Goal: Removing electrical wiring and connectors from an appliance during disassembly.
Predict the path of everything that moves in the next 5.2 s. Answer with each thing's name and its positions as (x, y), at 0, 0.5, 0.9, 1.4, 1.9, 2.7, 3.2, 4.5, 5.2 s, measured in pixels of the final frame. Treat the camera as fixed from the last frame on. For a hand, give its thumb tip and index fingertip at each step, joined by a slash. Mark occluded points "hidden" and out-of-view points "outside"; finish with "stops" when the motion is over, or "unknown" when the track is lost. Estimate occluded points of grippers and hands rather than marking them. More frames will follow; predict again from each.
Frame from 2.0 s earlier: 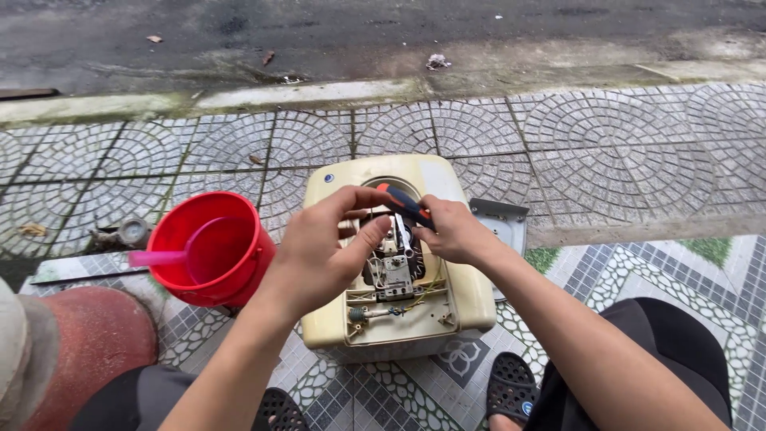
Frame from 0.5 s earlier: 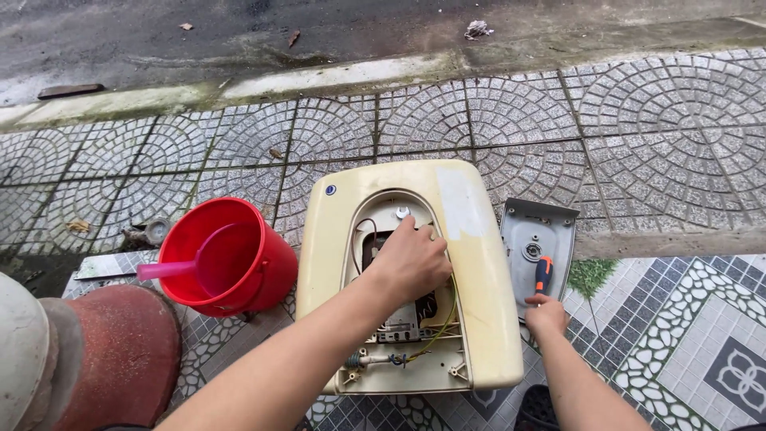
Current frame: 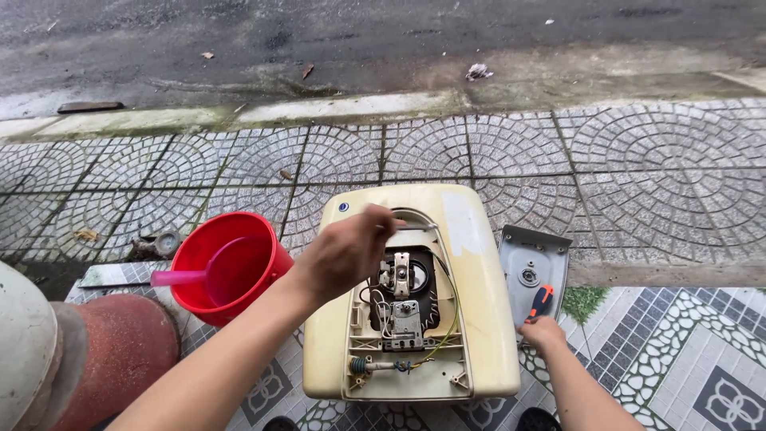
orange and dark blue screwdriver: (540, 303) (535, 306) (528, 310) (515, 319) stops
small metal wrench: hidden (374, 257) (395, 277) (403, 282) (392, 275) (371, 263) hidden hidden hidden
left hand: (387, 234)/(389, 232) (374, 235)/(369, 231) (390, 242)/(382, 237) (407, 251)/(393, 244) (392, 253)/(387, 249) (366, 253)/(357, 247) (398, 260)/(388, 259) (402, 271)/(390, 261) (384, 263)/(384, 262)
right hand: (524, 328)/(531, 324) (407, 271)/(397, 239) (398, 267)/(399, 260) (408, 272)/(404, 268) (400, 269)/(401, 268) (397, 277)/(402, 271) (395, 274)/(408, 271) (401, 270)/(410, 272) (390, 276)/(402, 275)

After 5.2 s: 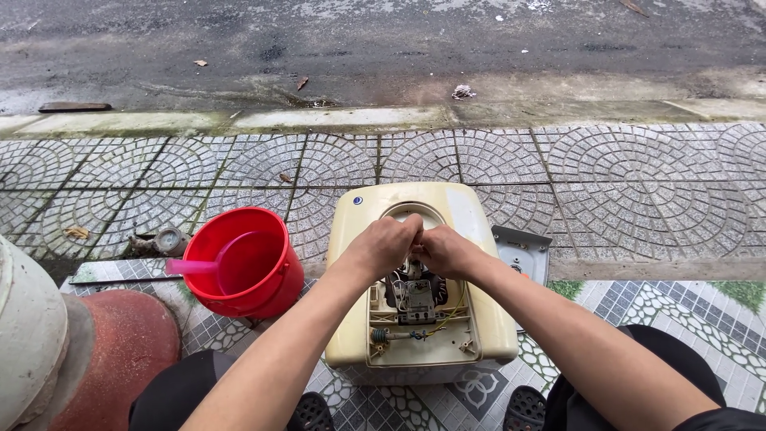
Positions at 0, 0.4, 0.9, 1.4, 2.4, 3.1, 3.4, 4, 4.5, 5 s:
left hand: (409, 240)/(409, 238) (417, 235)/(411, 230) (422, 243)/(412, 236) (424, 245)/(416, 240) (413, 243)/(412, 239) (408, 241)/(414, 238) (409, 245)/(411, 241) (417, 242)/(416, 235) (409, 241)/(411, 230) (405, 240)/(407, 227)

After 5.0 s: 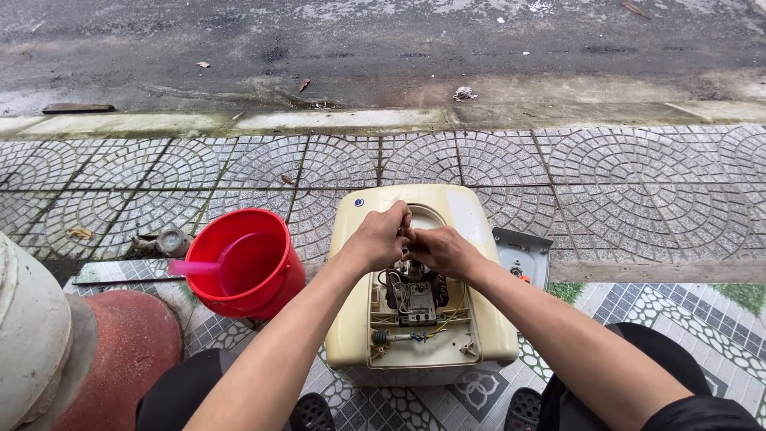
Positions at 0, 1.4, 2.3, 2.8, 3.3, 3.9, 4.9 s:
small metal wrench: (403, 243) (408, 246) (415, 246) (416, 244) (424, 247) (419, 242) (516, 144)
left hand: (406, 243)/(409, 230) (414, 249)/(412, 232) (413, 251)/(413, 234) (419, 255)/(429, 241) (424, 262)/(432, 244) (437, 236)/(428, 220) unknown
right hand: (406, 254)/(418, 249) (408, 255)/(418, 254) (409, 253)/(418, 257) (412, 256)/(416, 256) (406, 261)/(419, 257) (410, 256)/(414, 255) (496, 163)/(497, 143)

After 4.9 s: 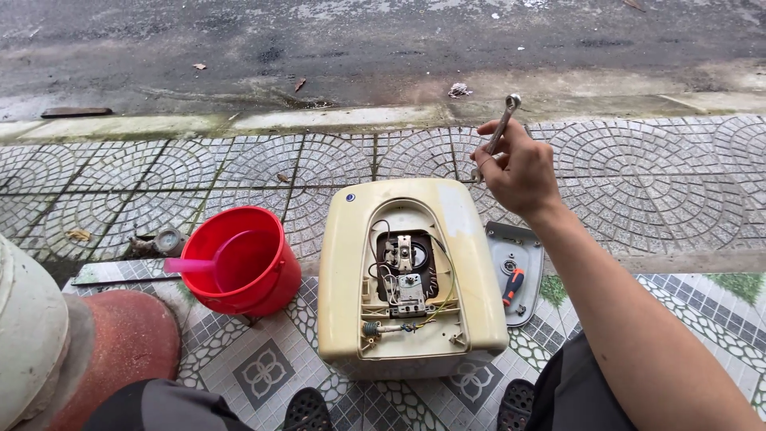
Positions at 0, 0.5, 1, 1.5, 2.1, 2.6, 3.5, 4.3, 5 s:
small metal wrench: (497, 135) (494, 143) (453, 170) (388, 206) (400, 224) (408, 226) (405, 250) (403, 244) (405, 243)
right hand: (477, 154)/(477, 134) (479, 157)/(477, 139) (443, 190)/(440, 173) (395, 229)/(394, 220) (401, 238)/(405, 235) (403, 243)/(407, 249) (407, 258)/(413, 252) (402, 249)/(410, 245) (397, 253)/(409, 250)

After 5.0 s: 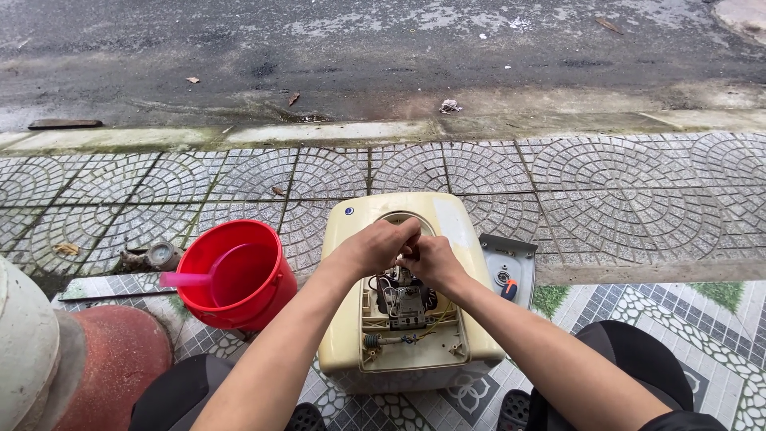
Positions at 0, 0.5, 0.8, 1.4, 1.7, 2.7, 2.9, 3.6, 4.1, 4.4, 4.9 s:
right hand: (396, 263)/(408, 261) (398, 269)/(406, 261) (406, 269)/(405, 255) (403, 263)/(407, 259) (411, 270)/(413, 261) (407, 281)/(414, 264) (389, 265)/(419, 266) (401, 256)/(410, 259) (402, 270)/(407, 264) (403, 268)/(403, 264) (396, 256)/(405, 249)

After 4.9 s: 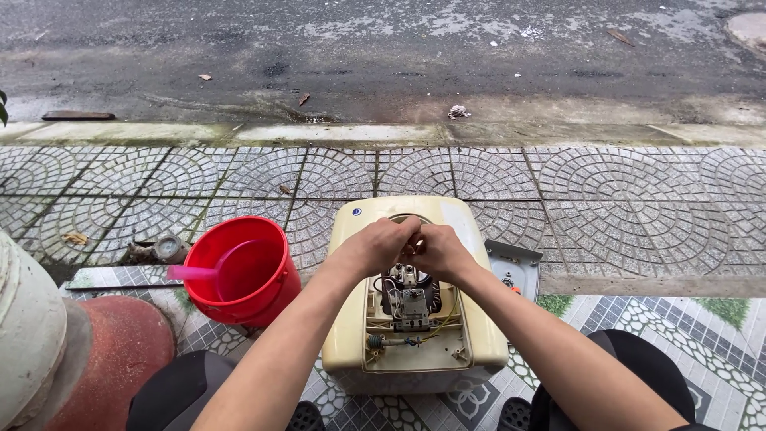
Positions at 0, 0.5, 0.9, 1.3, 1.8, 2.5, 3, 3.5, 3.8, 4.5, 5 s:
left hand: (408, 250)/(407, 242) (404, 251)/(410, 245) (404, 245)/(410, 237) (399, 255)/(408, 244) (401, 255)/(407, 242) (401, 258)/(410, 244) (406, 259)/(410, 243) (403, 225)/(401, 222) (399, 230)/(398, 229) (407, 257)/(412, 254) (406, 256)/(411, 252)
right hand: (402, 258)/(411, 251) (406, 259)/(419, 262) (408, 253)/(422, 254) (404, 260)/(418, 260) (407, 259)/(418, 262) (407, 259)/(418, 259) (410, 262)/(419, 264) (414, 270)/(415, 266) (415, 270)/(413, 265) (410, 261)/(421, 264) (411, 258)/(421, 265)

